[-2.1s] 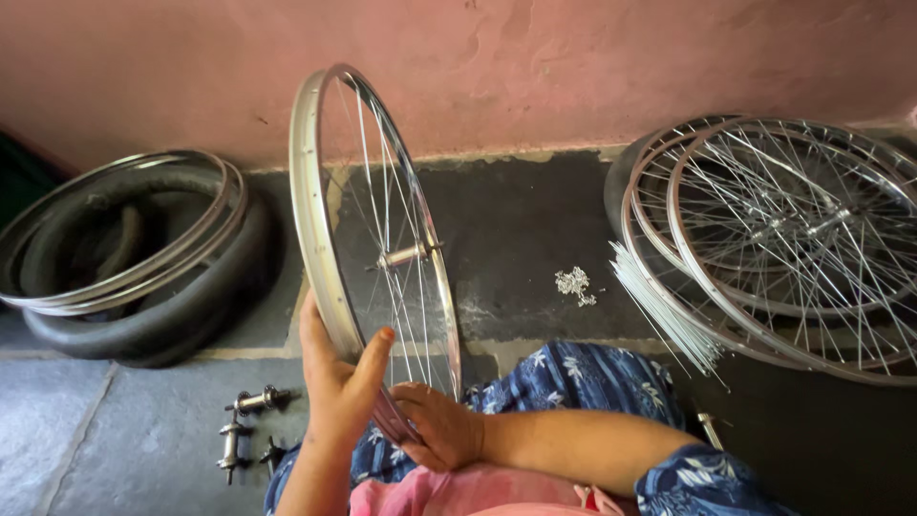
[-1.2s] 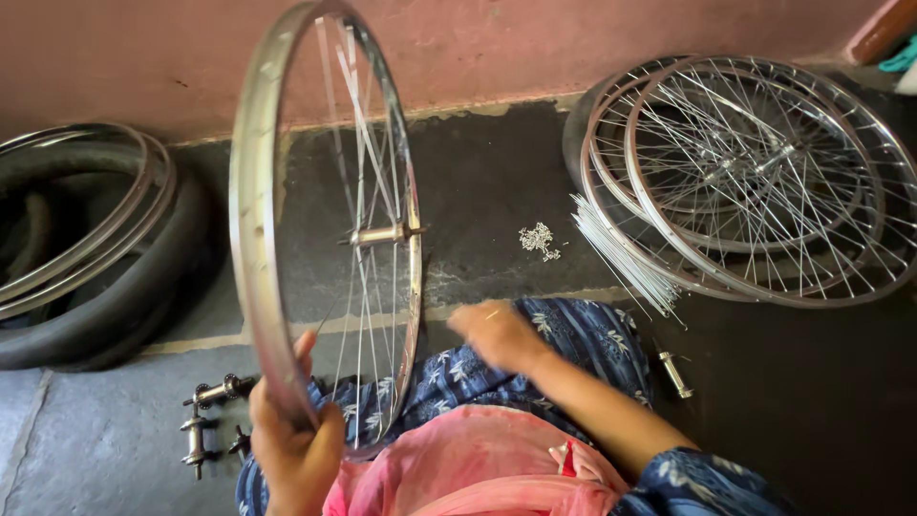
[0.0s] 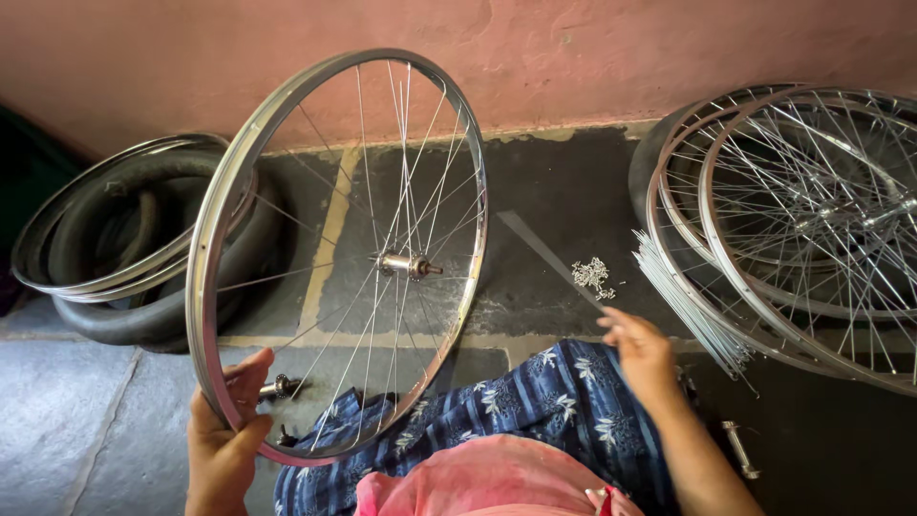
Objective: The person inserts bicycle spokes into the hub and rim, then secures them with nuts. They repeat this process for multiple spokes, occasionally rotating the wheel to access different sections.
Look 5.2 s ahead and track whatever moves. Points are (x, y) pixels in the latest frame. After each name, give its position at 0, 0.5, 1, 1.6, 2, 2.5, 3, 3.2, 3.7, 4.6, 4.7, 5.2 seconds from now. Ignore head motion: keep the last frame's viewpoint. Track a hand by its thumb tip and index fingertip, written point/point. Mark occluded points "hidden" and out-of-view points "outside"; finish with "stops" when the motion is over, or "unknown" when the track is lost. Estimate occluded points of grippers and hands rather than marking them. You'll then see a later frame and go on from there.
partly laced bicycle wheel: (372, 261) (380, 263) (384, 258) (384, 254) (384, 253) (387, 253) (397, 250) (396, 246) (379, 246) stops
metal spoke: (556, 264) (470, 261) (471, 263) (480, 283) (503, 282) (503, 282) (497, 261) (499, 247) (480, 228) (351, 268) stops
left hand: (265, 422)/(244, 366) (278, 428)/(261, 372) (271, 404)/(256, 348) (269, 398)/(251, 339) (271, 397)/(255, 337) (275, 397)/(262, 337) (299, 391)/(288, 327) (320, 384)/(310, 321) (308, 385)/(290, 319) (307, 409)/(281, 343) (309, 409)/(282, 344) (280, 337)/(299, 314)
right hand: (618, 331)/(608, 309) (552, 316)/(533, 295) (546, 316)/(532, 299) (543, 320)/(530, 308) (593, 318)/(573, 304) (593, 316)/(573, 301) (555, 269)/(545, 265) (557, 250)/(549, 248) (534, 220)/(528, 217) (416, 266)/(431, 242) (408, 261)/(424, 232) (412, 263)/(424, 242)

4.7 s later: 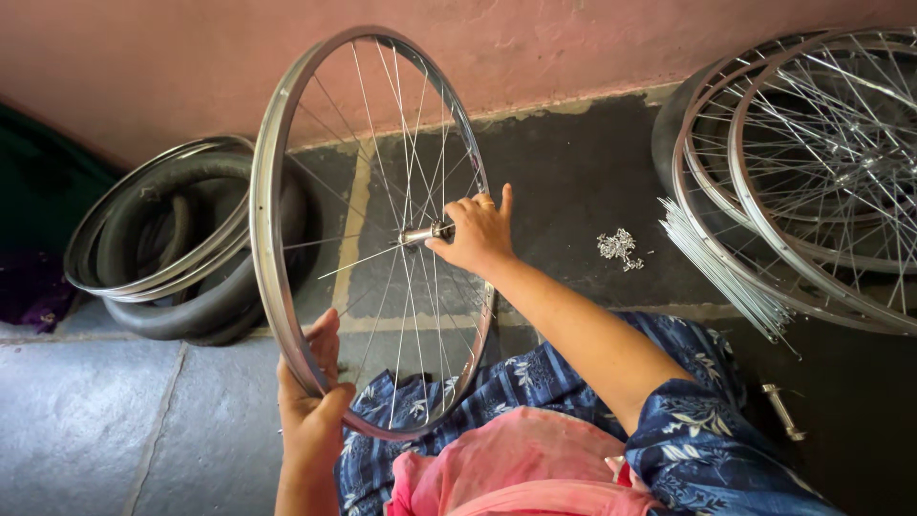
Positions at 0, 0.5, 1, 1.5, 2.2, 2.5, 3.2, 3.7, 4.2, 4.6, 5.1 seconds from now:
partly laced bicycle wheel: (394, 234) (398, 236) (407, 241) (403, 245) (401, 246) (395, 249) (422, 239) (427, 233) (424, 235) (426, 231) (411, 226)
metal spoke: (375, 255) (376, 257) (382, 263) (340, 275) hidden hidden hidden hidden hidden hidden hidden
left hand: (348, 389)/(319, 328) (316, 323)/(331, 302) (320, 267)/(325, 268) (279, 290)/(283, 286) (336, 365)/(341, 330) (398, 411)/(331, 370) (404, 344)/(358, 270) (408, 361)/(362, 279) (380, 334)/(346, 255) (392, 366)/(374, 349) (368, 373)/(364, 353)
right hand: (432, 244)/(446, 215) (436, 247)/(447, 225) (444, 254)/(454, 230) (442, 258)/(451, 229) (436, 252)/(435, 244) (430, 257)/(430, 248) (380, 247)/(363, 237) (352, 283)/(361, 256) (430, 346)/(410, 337) (410, 333)/(403, 328) (499, 281)/(491, 267)

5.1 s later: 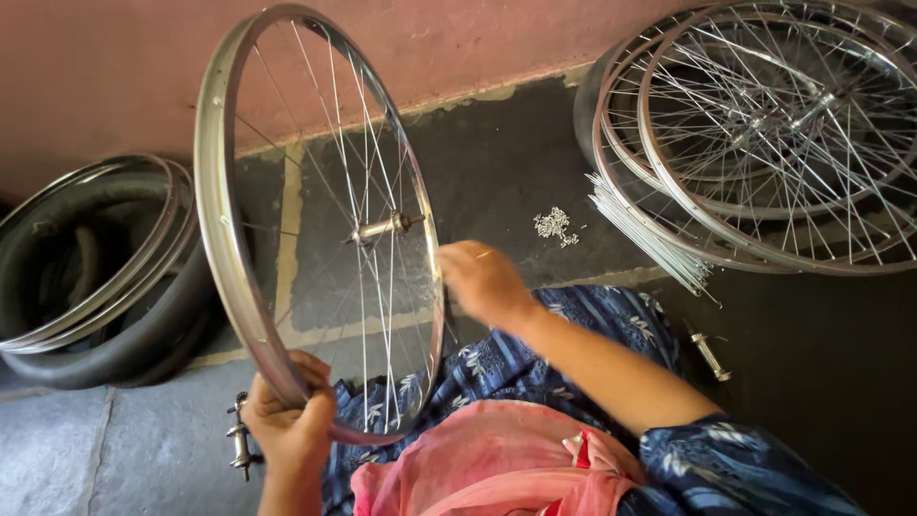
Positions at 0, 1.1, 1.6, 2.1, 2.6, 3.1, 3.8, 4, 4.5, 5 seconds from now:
partly laced bicycle wheel: (348, 228) (361, 226) (398, 211) (413, 222) (424, 219) (408, 232) (402, 235) stops
small spoke nut: hidden hidden hidden hidden hidden (556, 312) hidden hidden hidden (480, 288)
left hand: (323, 386)/(316, 367) (303, 349)/(298, 332) (429, 241)/(419, 225) (458, 304)/(479, 287) (477, 291)/(483, 286) (478, 282)/(485, 282) (482, 276)/(488, 270) (482, 273)/(487, 269) (484, 274)/(492, 268) (478, 277)/(492, 278)
right hand: (448, 273)/(438, 260) (580, 219)/(584, 215) (511, 366)/(507, 359) (508, 405)/(504, 395) (524, 402)/(518, 393) (568, 330)/(564, 324) (494, 286)/(485, 274) (494, 285)/(482, 274) (495, 297)/(480, 286) (507, 311)/(490, 293)

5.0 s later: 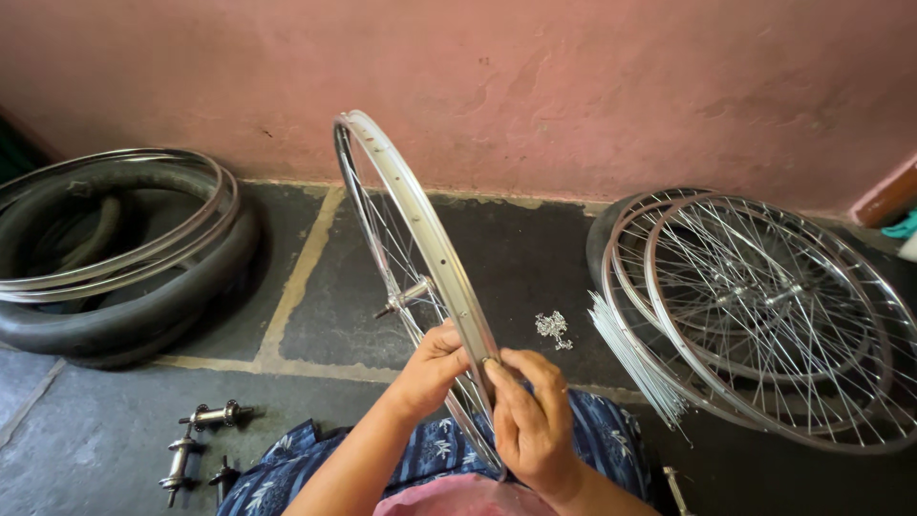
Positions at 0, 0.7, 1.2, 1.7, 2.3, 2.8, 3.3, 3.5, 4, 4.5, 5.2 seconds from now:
partly laced bicycle wheel: (421, 292) (414, 293) (414, 291) (414, 291) (411, 288) (363, 290) (354, 284) (362, 291) (351, 296) (387, 302) (360, 300)
left hand: (479, 349)/(490, 354) (472, 359)/(481, 361) (472, 354)/(481, 361) (476, 353)/(484, 362) (458, 352)/(473, 363) (328, 372)/(289, 333) (309, 370)/(262, 331) (321, 421)/(291, 363) (297, 457)/(261, 391) (325, 451)/(310, 376) (255, 436)/(228, 374)
right hand: (502, 388)/(494, 365) (503, 417)/(515, 395) (504, 418)/(513, 395) (503, 418)/(510, 395) (492, 418)/(500, 381) (341, 489)/(326, 435) (383, 495)/(361, 480) (424, 458)/(410, 438) (638, 395)/(647, 386) (655, 395)/(659, 395) (668, 370)/(671, 371)

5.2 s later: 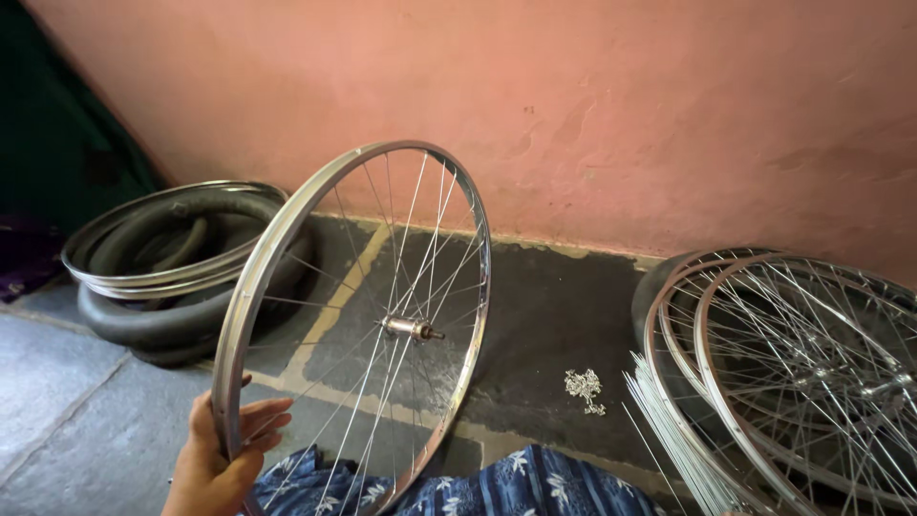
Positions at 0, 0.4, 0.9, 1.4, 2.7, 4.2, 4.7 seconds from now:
metal spoke: hidden (615, 323) (511, 332) (499, 342) (437, 334) (318, 335) (313, 335)
left hand: (254, 450)/(242, 383) (253, 443)/(232, 378) (233, 456)/(203, 385) (218, 462)/(190, 386) (252, 474)/(233, 384) (276, 323)/(279, 322) (262, 321)/(265, 315)
right hand: (734, 467)/(737, 469) (715, 403)/(717, 408) (615, 346)/(615, 349) (598, 345)/(597, 349) (536, 347)/(527, 339) (442, 371)/(438, 362) (448, 370)/(444, 362)

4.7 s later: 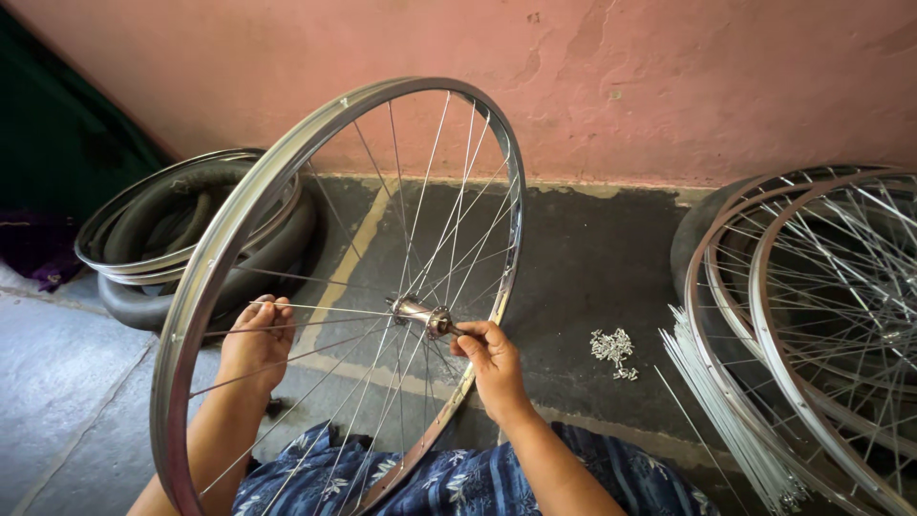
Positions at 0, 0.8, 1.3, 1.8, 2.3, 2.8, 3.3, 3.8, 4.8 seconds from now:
partly laced bicycle wheel: (378, 308) (390, 308) (389, 309) (400, 308) (401, 312) (399, 303) (424, 298) (408, 292) (392, 290)
metal spoke: (324, 308) (321, 257) (296, 320) (314, 345) hidden hidden hidden hidden hidden
left hand: (269, 298)/(271, 292) (266, 198)/(236, 212) (176, 311)/(176, 310) (176, 384)/(228, 359) (281, 403)/(286, 331) (274, 447)/(250, 334) (312, 429)/(312, 363) (300, 420)/(297, 352) (275, 387)/(275, 359)
right hand: (462, 338)/(458, 330) (467, 338)/(462, 330) (464, 342)/(460, 332) (474, 337)/(470, 327) (303, 388)/(299, 327) (222, 409)/(296, 366) (265, 416)/(352, 367) (363, 411)/(358, 399) (486, 380)/(476, 360)

